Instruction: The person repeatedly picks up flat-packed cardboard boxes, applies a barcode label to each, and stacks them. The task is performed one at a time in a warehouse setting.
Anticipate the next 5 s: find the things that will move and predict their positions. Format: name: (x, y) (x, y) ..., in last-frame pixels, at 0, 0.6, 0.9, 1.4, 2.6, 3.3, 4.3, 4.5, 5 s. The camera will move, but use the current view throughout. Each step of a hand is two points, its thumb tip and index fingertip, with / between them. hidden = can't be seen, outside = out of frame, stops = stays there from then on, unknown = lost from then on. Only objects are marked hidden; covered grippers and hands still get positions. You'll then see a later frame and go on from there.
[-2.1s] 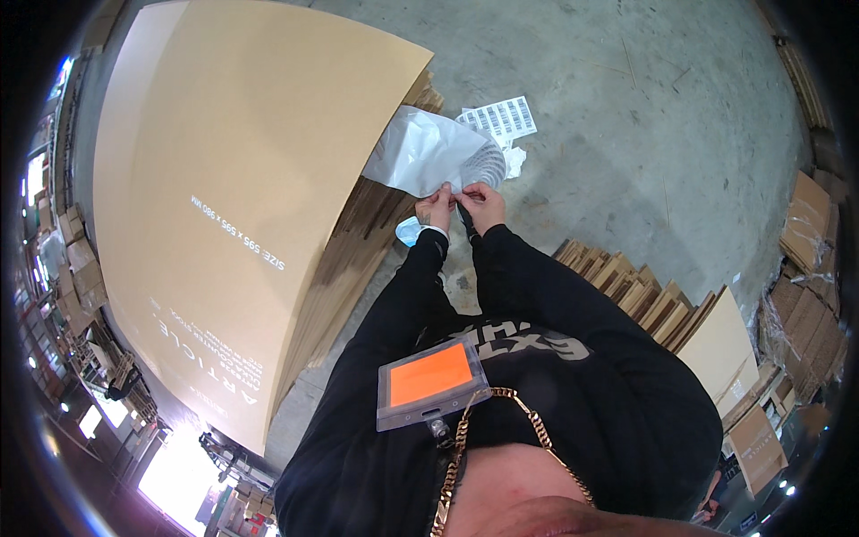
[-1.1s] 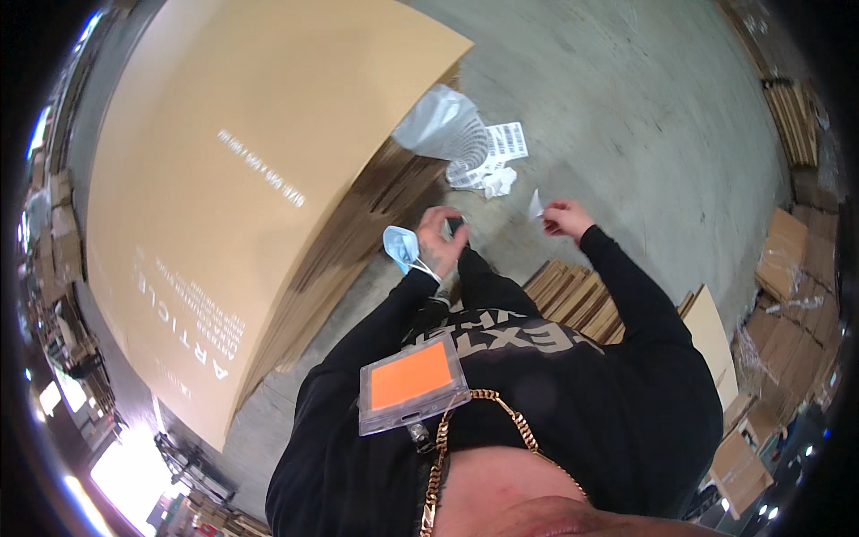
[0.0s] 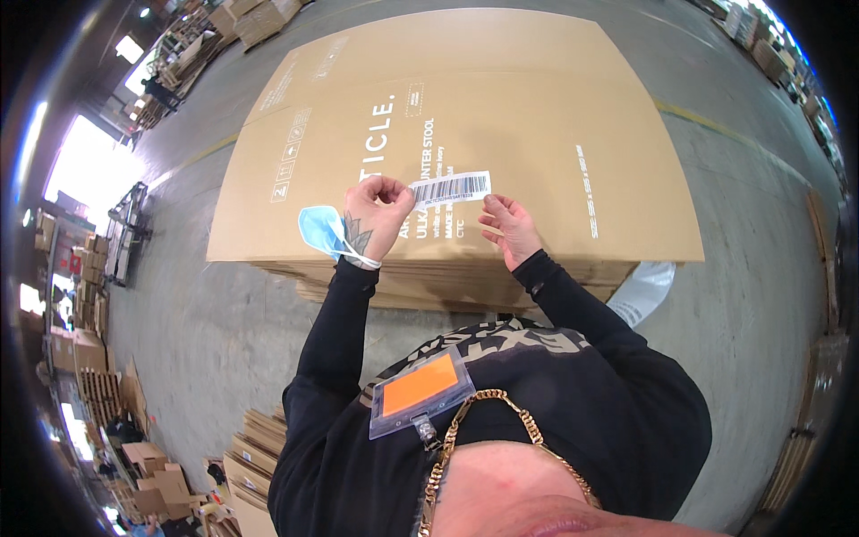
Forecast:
white barcode label: (450, 188) (426, 167) (420, 120) (413, 102) stops
left hand: (408, 192)/(405, 196) (394, 187)/(393, 196) (405, 148)/(406, 152) (397, 126)/(409, 124) (401, 122)/(416, 121) (402, 122)/(416, 123) (451, 143)/(428, 117) (442, 156)/(420, 130) (434, 235)/(407, 205)
right hand: (490, 198)/(490, 199) (454, 146)/(454, 153) (428, 98)/(440, 102) (416, 90)/(426, 87) (419, 94)/(428, 86) (420, 95)/(428, 85) (427, 68)/(439, 55) (409, 119)/(402, 97) (402, 165)/(399, 131)

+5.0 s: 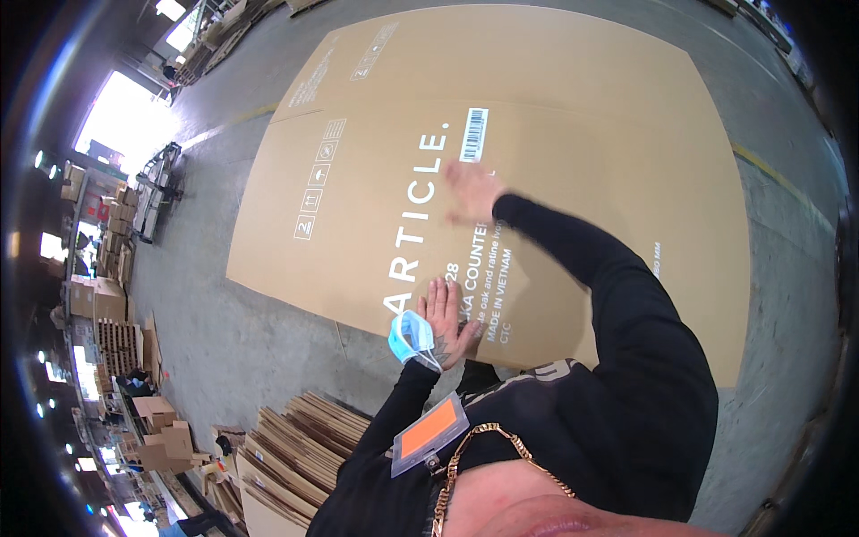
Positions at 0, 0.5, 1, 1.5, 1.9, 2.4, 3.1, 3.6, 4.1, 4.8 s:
long white label backing sheet: hidden (656, 382) (656, 382) (641, 361) (645, 373) (648, 377) (650, 381) (651, 385) stops
left hand: (476, 321)/(450, 281) (527, 375)/(526, 372) (621, 395)/(621, 383) (627, 374)/(622, 370) (615, 391)/(608, 393) (610, 397)/(608, 401) (611, 404)/(611, 401) (607, 411)/(610, 407) stops
right hand: (450, 222)/(449, 174) (566, 394)/(558, 405) (614, 427)/(614, 425) (638, 423)/(641, 419) (623, 412)/(625, 406) (618, 420)/(618, 414) (619, 422)/(623, 418) stops

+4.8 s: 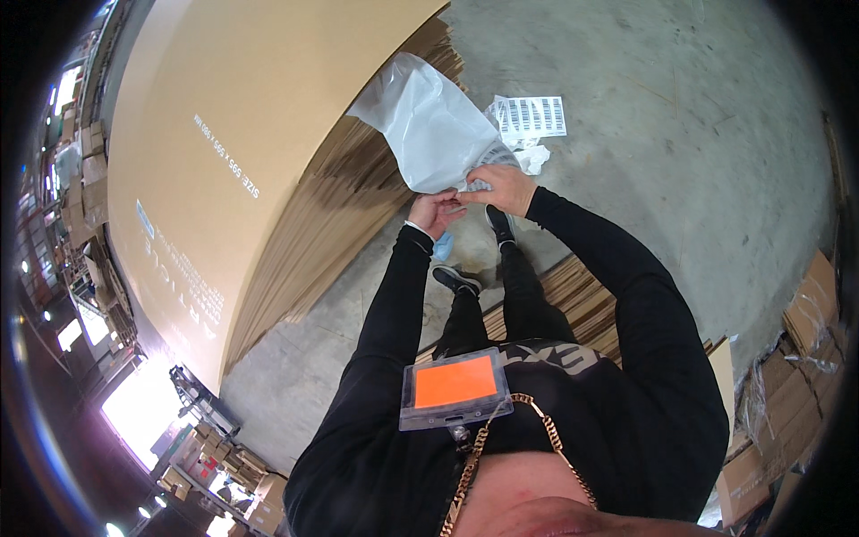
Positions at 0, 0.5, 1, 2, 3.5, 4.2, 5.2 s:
flat-packed cardboard box: (208, 145) (208, 145) (208, 145) (182, 191) (203, 183) (204, 158) (204, 158)
long white label backing sheet: (432, 125) (432, 134) (426, 129) outside stops
white barcode label: (145, 220) (145, 220) (145, 220) (145, 220) (104, 166) (112, 147) (112, 147)
white barcode label: (468, 187) (469, 197) (580, 197) (230, 171) (104, 224) (196, 469) (151, 424)
left hand: (451, 190)/(457, 188) (444, 194)/(446, 196) (439, 191)/(433, 188) (241, 332)/(214, 328) (291, 393)/(307, 390) (186, 464)/(183, 462) (151, 428)/(152, 430)
right hand: (479, 200)/(463, 197) (498, 199)/(489, 196) (604, 200)/(600, 197) (271, 218)/(233, 192) (148, 249)/(102, 221) (186, 478)/(174, 454) (175, 410)/(164, 392)

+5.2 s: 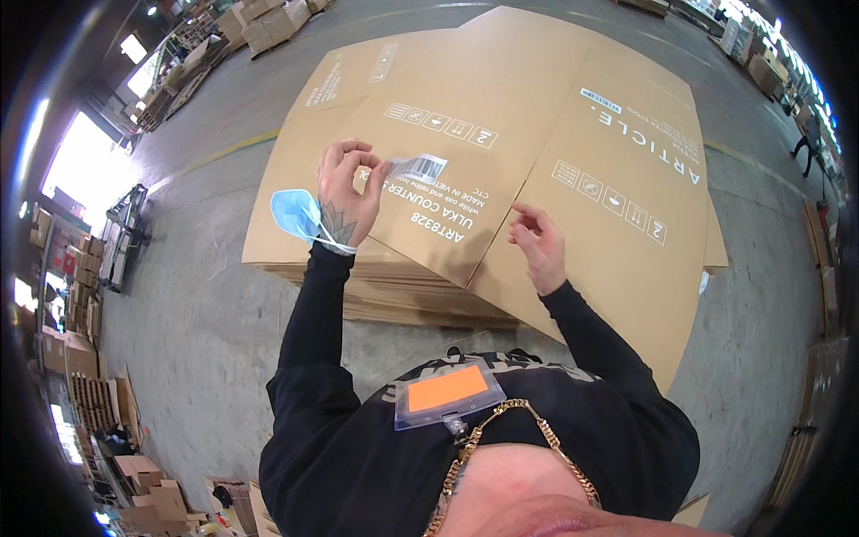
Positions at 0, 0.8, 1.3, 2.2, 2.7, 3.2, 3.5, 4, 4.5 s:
white barcode label: (415, 169) (398, 196) (370, 172) (346, 168) (314, 151) (316, 147) (321, 149) (346, 177) (347, 181)
left hand: (384, 166)/(372, 168) (360, 191)/(353, 193) (337, 236)/(348, 205) (336, 138)/(325, 143) (302, 133)/(292, 137) (295, 127)/(288, 130) (299, 131)/(293, 137) (328, 169)/(322, 177) (330, 173)/(322, 180)
right hand: (511, 232)/(513, 207) (422, 198)/(422, 203) (393, 139)/(390, 136) (347, 139)/(339, 128) (360, 125)/(365, 129) (343, 160)/(343, 168) (348, 164)/(350, 170) (366, 181)/(375, 186) (368, 184)/(377, 190)

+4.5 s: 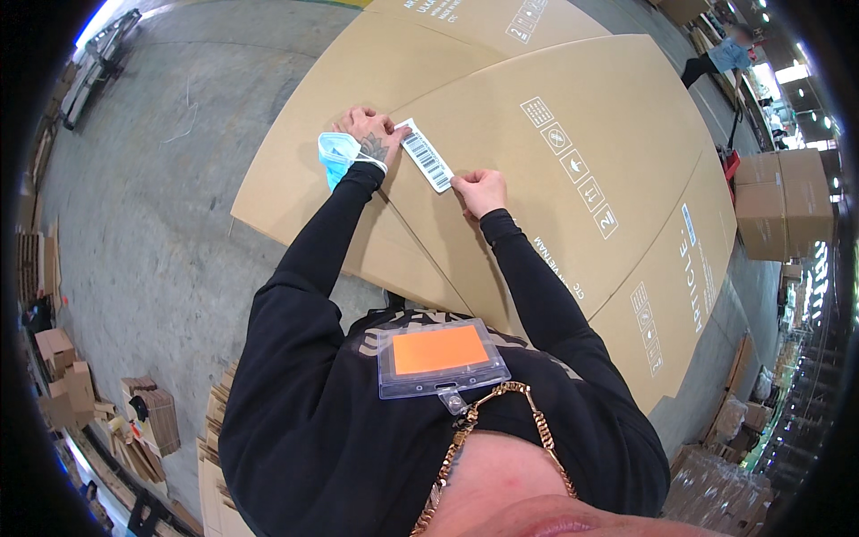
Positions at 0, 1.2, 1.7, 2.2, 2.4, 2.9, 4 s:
flat-packed cardboard box: (588, 215) (588, 215) (588, 215) (588, 215) (588, 215) (589, 244) (620, 373)
white barcode label: (689, 224) (689, 224) (689, 224) (689, 224) (689, 224) (696, 255) (665, 357)
white barcode label: (425, 156) (424, 156) (425, 156) (425, 156) (425, 156) (469, 186) (612, 378)
left hand: (408, 132)/(389, 133) (403, 132)/(373, 120) (445, 203)/(437, 143) (414, 169)/(415, 119) (415, 156)/(405, 108) (423, 308)/(418, 290) (489, 450)/(485, 431)
right hand: (454, 179)/(459, 189) (450, 181)/(458, 190) (511, 170)/(500, 182) (545, 189)/(530, 194) (546, 195)/(533, 198) (639, 383)/(652, 392) (533, 460)/(529, 456)

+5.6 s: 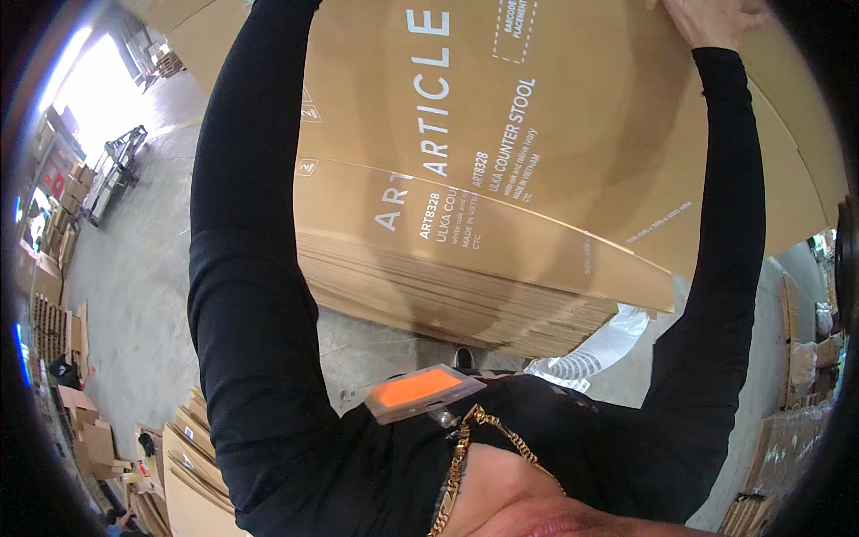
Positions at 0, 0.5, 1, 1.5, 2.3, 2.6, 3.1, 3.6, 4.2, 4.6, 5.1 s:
flat-packed cardboard box: (510, 81) (487, 87) (458, 124) (469, 126) (507, 148) stops
long white label backing sheet: (604, 345) (604, 345) (604, 345) (604, 345) (604, 345) (612, 289) (605, 291) stops

